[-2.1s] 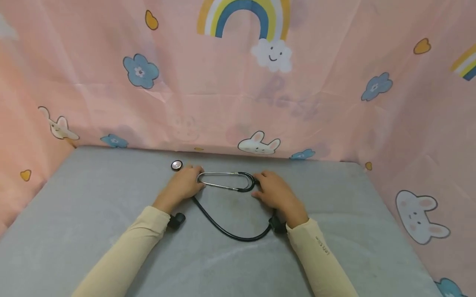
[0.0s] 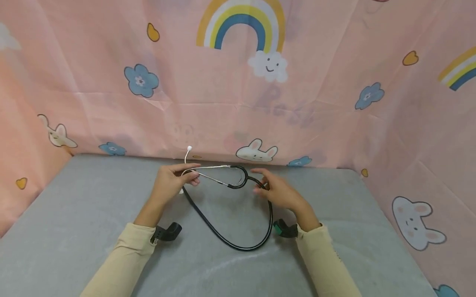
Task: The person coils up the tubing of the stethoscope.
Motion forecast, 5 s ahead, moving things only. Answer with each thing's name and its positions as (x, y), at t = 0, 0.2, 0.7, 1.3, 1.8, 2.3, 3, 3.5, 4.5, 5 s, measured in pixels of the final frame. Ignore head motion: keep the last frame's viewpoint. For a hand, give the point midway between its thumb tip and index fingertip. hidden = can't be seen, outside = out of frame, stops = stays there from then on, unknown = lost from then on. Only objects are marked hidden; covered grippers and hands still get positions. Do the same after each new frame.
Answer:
black stethoscope: (229, 185) (229, 181) (229, 180) (236, 200) (241, 199) (229, 179) (224, 188) (234, 198) (215, 174) (216, 182)
left hand: (207, 168) (204, 165) (207, 170) (223, 188) (236, 190) (220, 171) (227, 181) (235, 186) (218, 167) (225, 174)
right hand: (259, 179) (269, 182) (275, 166) (251, 183) (242, 180) (226, 186) (235, 182) (246, 176) (211, 198) (219, 196)

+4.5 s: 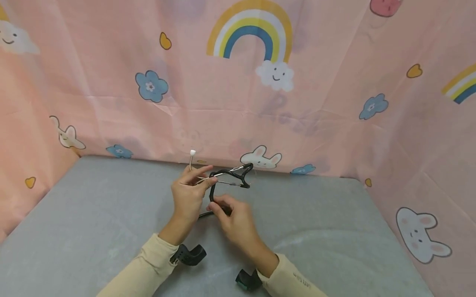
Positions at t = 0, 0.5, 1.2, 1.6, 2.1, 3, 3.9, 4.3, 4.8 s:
black stethoscope: (220, 178) (221, 186) (233, 196) (237, 201) (236, 205) (238, 198) (208, 164) (208, 165) (209, 172)
left hand: (223, 172) (230, 178) (235, 189) (238, 192) (237, 189) (242, 193) (209, 159) (208, 161) (213, 166)
right hand: (216, 203) (224, 200) (240, 188) (249, 182) (252, 183) (249, 176) (208, 183) (206, 191) (219, 182)

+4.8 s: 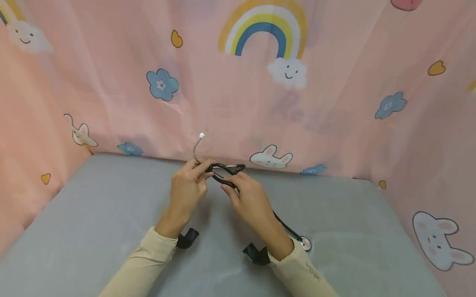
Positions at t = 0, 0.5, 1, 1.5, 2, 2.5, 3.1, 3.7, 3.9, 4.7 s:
black stethoscope: (219, 172) (229, 180) (232, 184) (241, 194) (244, 194) (227, 170) (208, 160) (211, 167) (222, 178) (245, 198)
left hand: (223, 165) (235, 179) (237, 184) (247, 189) (250, 193) (231, 171) (214, 155) (214, 161) (227, 175) (251, 203)
right hand: (229, 182) (238, 179) (244, 177) (253, 174) (257, 169) (253, 174) (221, 195) (224, 197) (239, 184) (256, 177)

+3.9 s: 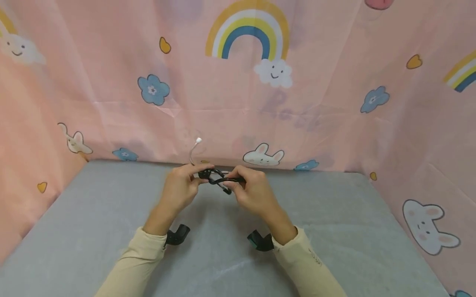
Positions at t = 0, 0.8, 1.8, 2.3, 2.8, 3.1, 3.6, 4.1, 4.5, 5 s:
black stethoscope: (215, 177) (238, 195) (217, 168) (197, 156) (200, 161) (207, 166) (222, 179) (231, 193) (233, 192) (216, 165)
left hand: (219, 174) (243, 199) (223, 168) (201, 155) (204, 158) (213, 163) (227, 177) (233, 188) (238, 191) (221, 166)
right hand: (231, 182) (248, 174) (242, 172) (215, 191) (212, 200) (218, 198) (237, 175) (245, 177) (241, 174) (242, 168)

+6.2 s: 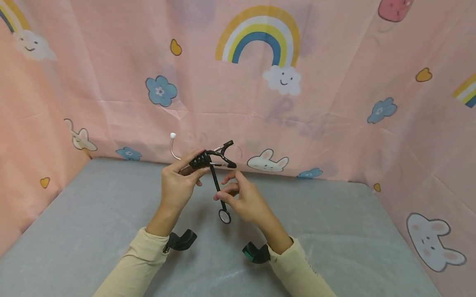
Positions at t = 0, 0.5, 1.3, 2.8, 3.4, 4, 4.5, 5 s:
black stethoscope: (207, 162) (207, 162) (227, 175) (237, 180) (225, 165) (216, 161) (223, 165) (230, 167)
left hand: (214, 158) (213, 159) (231, 176) (242, 182) (225, 167) (213, 162) (220, 164) (228, 169)
right hand: (225, 189) (220, 193) (243, 171) (252, 164) (250, 167) (236, 178) (242, 175) (253, 169)

